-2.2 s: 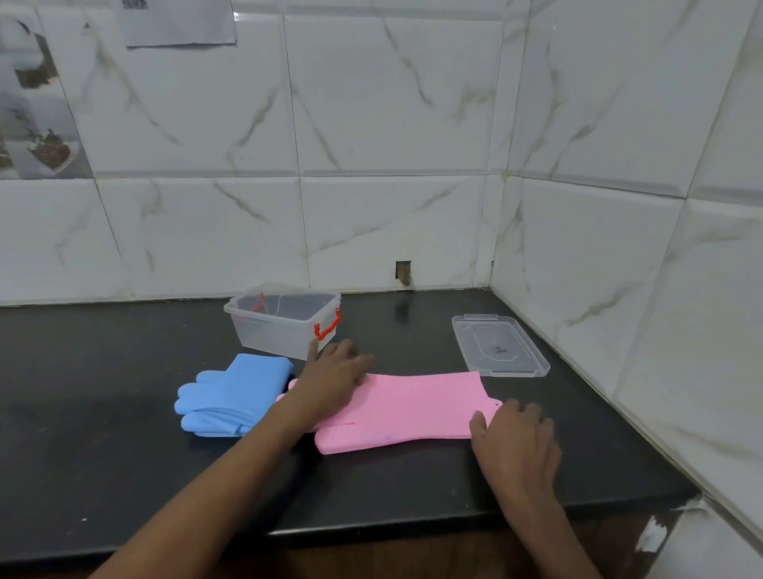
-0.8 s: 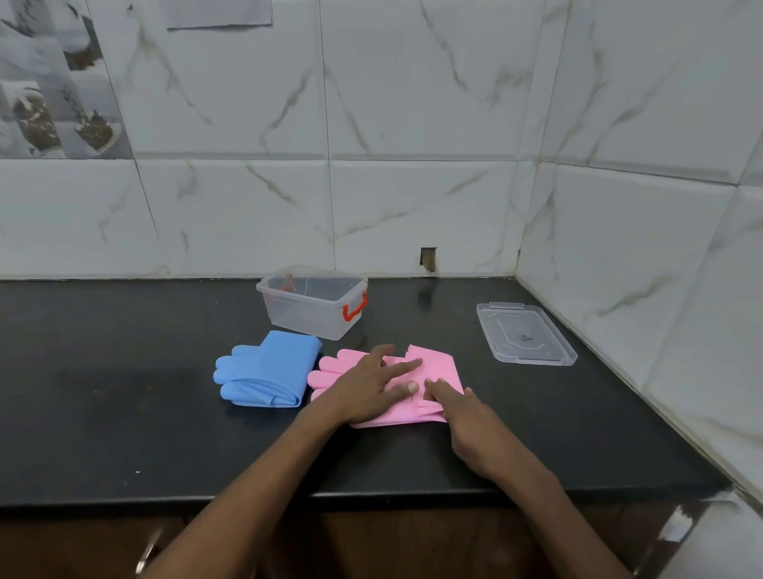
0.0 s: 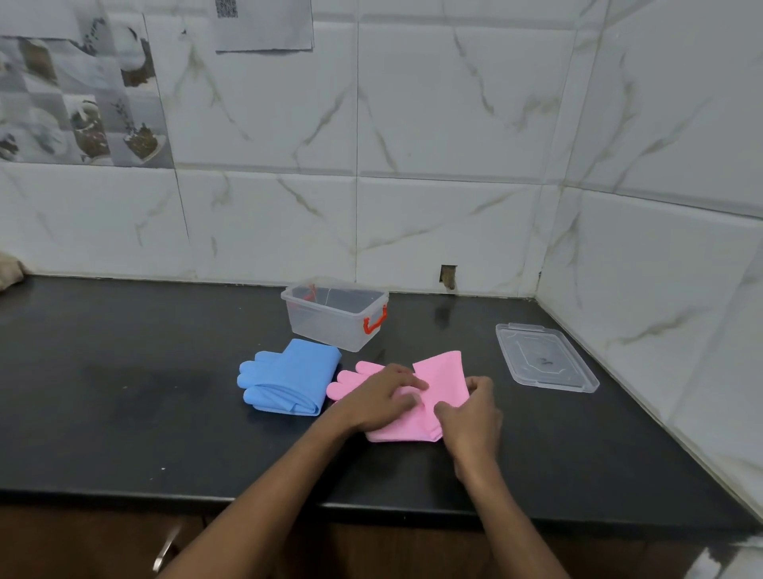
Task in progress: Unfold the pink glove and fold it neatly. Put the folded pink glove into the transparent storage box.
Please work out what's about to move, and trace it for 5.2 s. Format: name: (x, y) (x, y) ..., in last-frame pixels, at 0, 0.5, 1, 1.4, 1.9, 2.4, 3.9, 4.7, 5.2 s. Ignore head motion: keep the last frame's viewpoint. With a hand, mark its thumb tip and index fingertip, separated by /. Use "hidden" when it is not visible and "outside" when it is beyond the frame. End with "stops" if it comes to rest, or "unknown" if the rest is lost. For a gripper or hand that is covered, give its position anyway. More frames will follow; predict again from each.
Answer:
pink rubber glove: (420, 396) (373, 383) (385, 397) (387, 396) (389, 344) (308, 338) (298, 357) stops
transparent storage box with red latches: (336, 315) (336, 315) (336, 315) (336, 315) (336, 315) (336, 315) (377, 311) (394, 362) (394, 362)
left hand: (416, 395)/(427, 385) (360, 352)/(376, 364) (366, 356)/(369, 355) (367, 360)/(364, 344) (354, 304)/(343, 330) (307, 337)/(300, 338) (287, 340)/(267, 344) (281, 346)/(256, 337) (269, 337)/(293, 311)
right hand: (441, 404)/(460, 387) (381, 421)/(375, 387) (398, 393)/(390, 382) (379, 381)/(400, 383) (393, 337)/(402, 325) (315, 332)/(325, 330) (432, 313)/(425, 320) (455, 384)/(453, 354) (376, 385)/(375, 342)

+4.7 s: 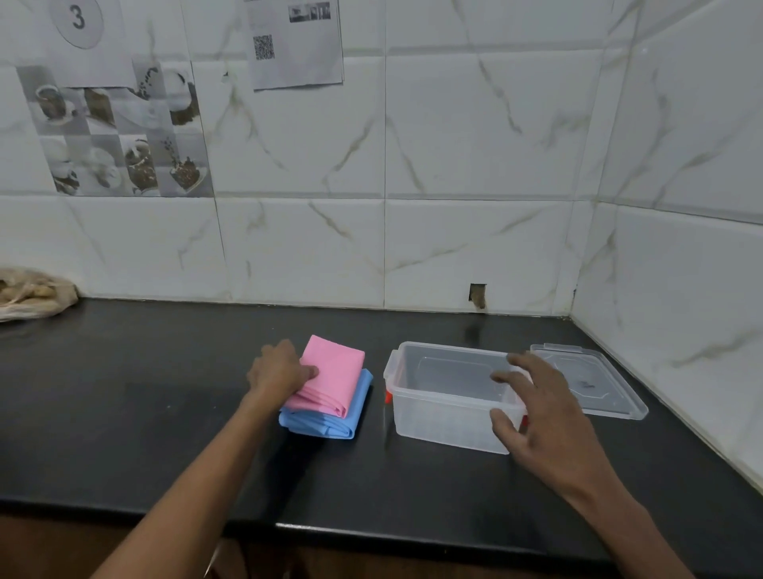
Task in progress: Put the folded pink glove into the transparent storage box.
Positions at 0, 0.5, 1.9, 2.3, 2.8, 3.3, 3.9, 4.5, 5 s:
pink rubber glove: (327, 375) (330, 375) (326, 369) (325, 369) (325, 370) (297, 325) (398, 303) (401, 312) (400, 312)
left hand: (314, 368)/(290, 359) (303, 360)/(326, 334) (359, 401)/(330, 385) (337, 405)/(326, 372) (319, 400)/(328, 367) (268, 311)/(262, 321) (380, 322)/(373, 295) (350, 276)/(408, 278) (396, 283)/(421, 289)
right hand: (493, 410)/(490, 378) (410, 410)/(409, 366) (481, 344)/(475, 337) (365, 431)/(351, 430) (373, 442)/(364, 438) (346, 364)/(337, 377) (397, 312)/(398, 305) (417, 308)/(439, 284) (417, 322)/(430, 329)

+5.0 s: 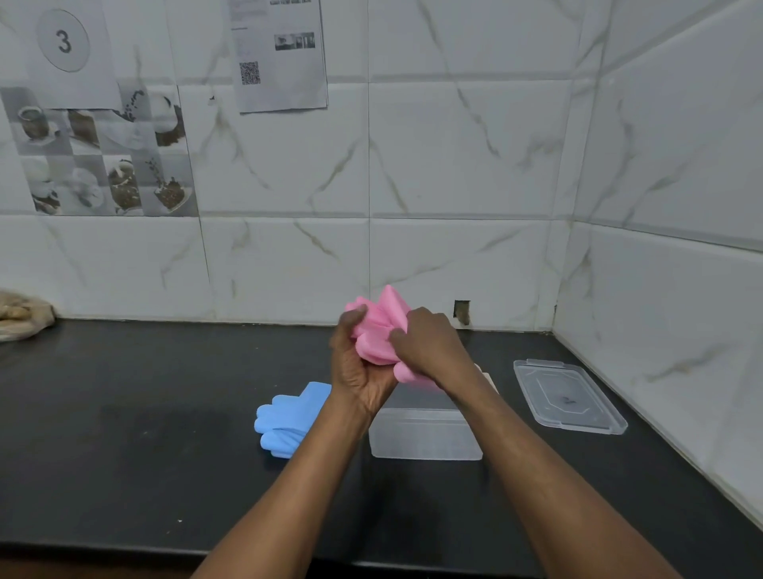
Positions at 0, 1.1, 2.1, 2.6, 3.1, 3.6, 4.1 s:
pink rubber glove: (381, 332) (394, 333) (569, 448) (580, 480) (576, 481) (535, 471) (550, 413)
left hand: (377, 304)/(402, 309) (402, 321)/(418, 320) (517, 392)/(523, 396) (514, 434)/(522, 436) (518, 444)/(521, 441) (536, 444)/(554, 444) (537, 403)/(530, 400)
right hand: (399, 341)/(411, 348) (399, 337)/(397, 333) (611, 465)/(614, 434) (631, 451)/(623, 451) (618, 498)/(623, 487) (537, 432)/(535, 439) (623, 359)/(626, 364)

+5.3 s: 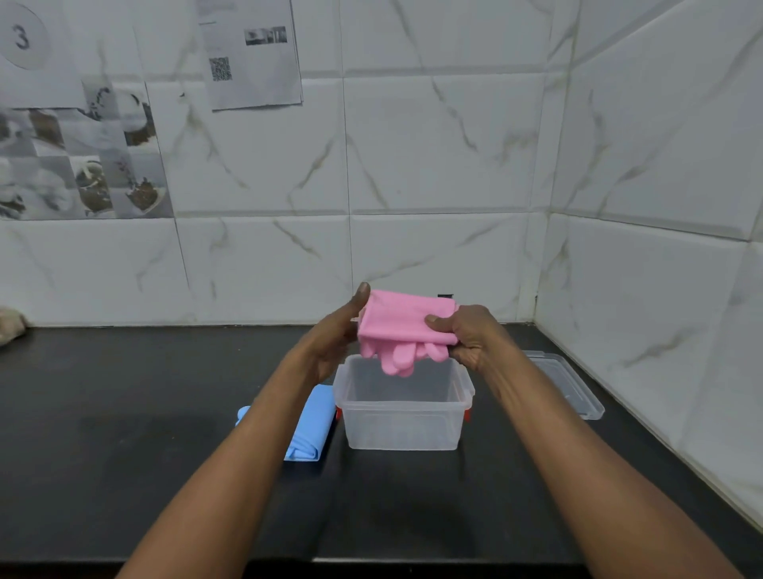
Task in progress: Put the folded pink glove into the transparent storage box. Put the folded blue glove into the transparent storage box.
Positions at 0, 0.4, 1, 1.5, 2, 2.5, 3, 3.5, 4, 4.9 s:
pink rubber glove: (405, 327) (404, 371) (399, 414) (399, 419) (398, 413) (397, 435) stops
blue rubber glove: (308, 424) (308, 424) (308, 424) (308, 424) (308, 424) (293, 424) (283, 419) (265, 377) (345, 335) (399, 368)
left hand: (370, 282)/(389, 320) (383, 369)/(374, 374) (374, 385)/(372, 380) (383, 407)/(383, 396) (332, 352)/(344, 351) (310, 410)/(267, 413) (294, 412)/(276, 409) (267, 375)/(259, 373) (320, 286)/(304, 254) (393, 371)/(383, 370)
right hand: (424, 329)/(424, 321) (420, 365)/(427, 365) (417, 391)/(419, 389) (420, 407)/(420, 402) (416, 389)/(415, 385) (374, 393)/(370, 397) (312, 429)/(314, 439) (266, 397)/(285, 388) (375, 335)/(368, 322) (418, 362)/(429, 359)

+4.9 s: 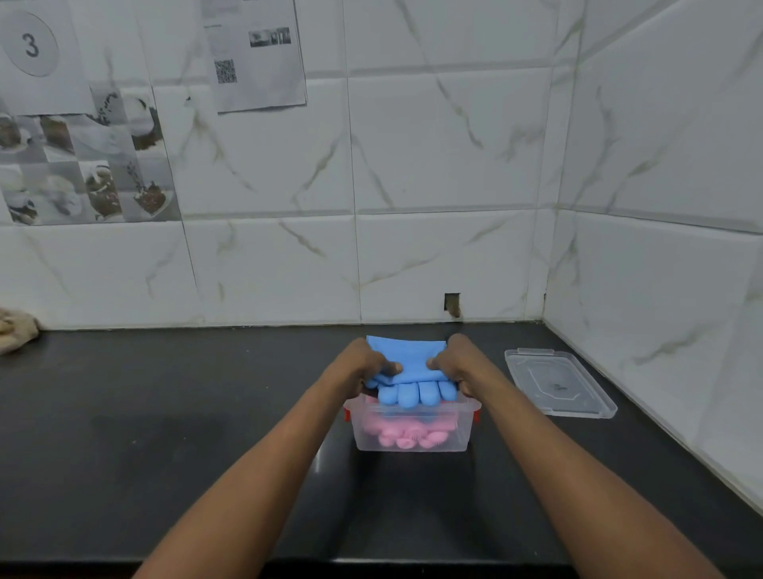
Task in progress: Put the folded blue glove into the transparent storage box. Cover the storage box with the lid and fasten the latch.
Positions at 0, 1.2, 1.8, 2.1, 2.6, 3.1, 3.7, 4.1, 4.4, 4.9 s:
blue rubber glove: (409, 369) (410, 396) (408, 396) (406, 395) stops
transparent box lid: (559, 383) (559, 383) (559, 383) (559, 383) (559, 383) (559, 383) (549, 376) (480, 299) (416, 359) (406, 374)
left hand: (402, 371)/(392, 370) (414, 405)/(411, 376) (386, 402)/(390, 374) (387, 404)/(392, 374) (376, 396)/(382, 383) (370, 378)/(380, 364) (360, 363)/(339, 346) (342, 333)/(344, 356) (351, 333)/(350, 333) (352, 355)/(342, 362)
right hand: (428, 363)/(438, 359) (428, 379)/(430, 355) (439, 405)/(415, 375) (443, 404)/(414, 376) (427, 396)/(418, 389) (450, 343)/(437, 341) (556, 401)/(554, 401) (549, 288)/(545, 282) (477, 340)/(472, 352) (468, 351)/(471, 367)

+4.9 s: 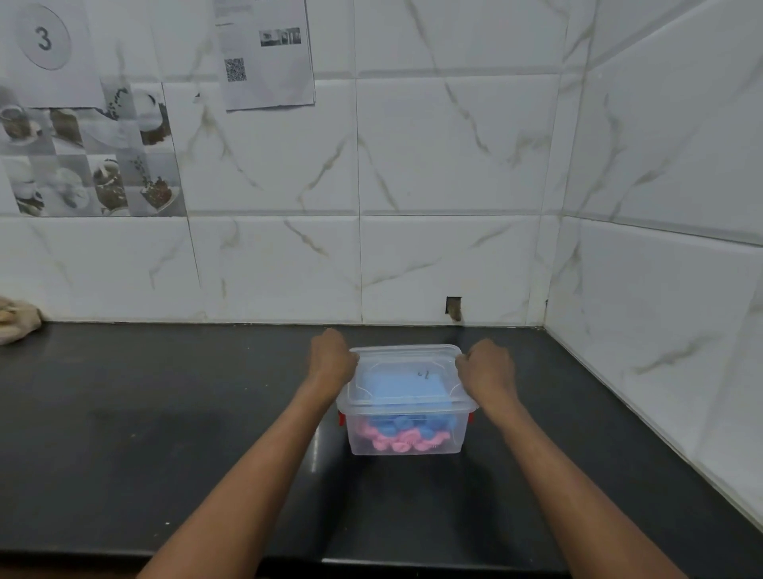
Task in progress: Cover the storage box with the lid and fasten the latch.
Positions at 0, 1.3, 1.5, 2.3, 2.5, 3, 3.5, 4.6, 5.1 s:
transparent storage box with red latches: (405, 415) (405, 415) (404, 421) (402, 421) (404, 421) (396, 419) (399, 415) (403, 424) (414, 391)
transparent box lid: (405, 376) (404, 382) (407, 382) (405, 382) (404, 382) (393, 382) (396, 381) (405, 382) (411, 358)
left hand: (352, 355)/(342, 361) (411, 371)/(403, 346) (410, 367)/(402, 347) (413, 366)/(409, 345) (408, 366)/(404, 341) (358, 381)/(356, 397) (347, 383)/(336, 364) (340, 375)/(349, 360) (352, 348)/(357, 344)
right hand: (468, 355)/(471, 371) (443, 358)/(452, 345) (464, 364)/(456, 386) (457, 370)/(464, 373) (457, 374)/(463, 369) (427, 363)/(421, 363) (424, 365)/(420, 361) (413, 406)/(409, 387) (416, 384)/(410, 361)

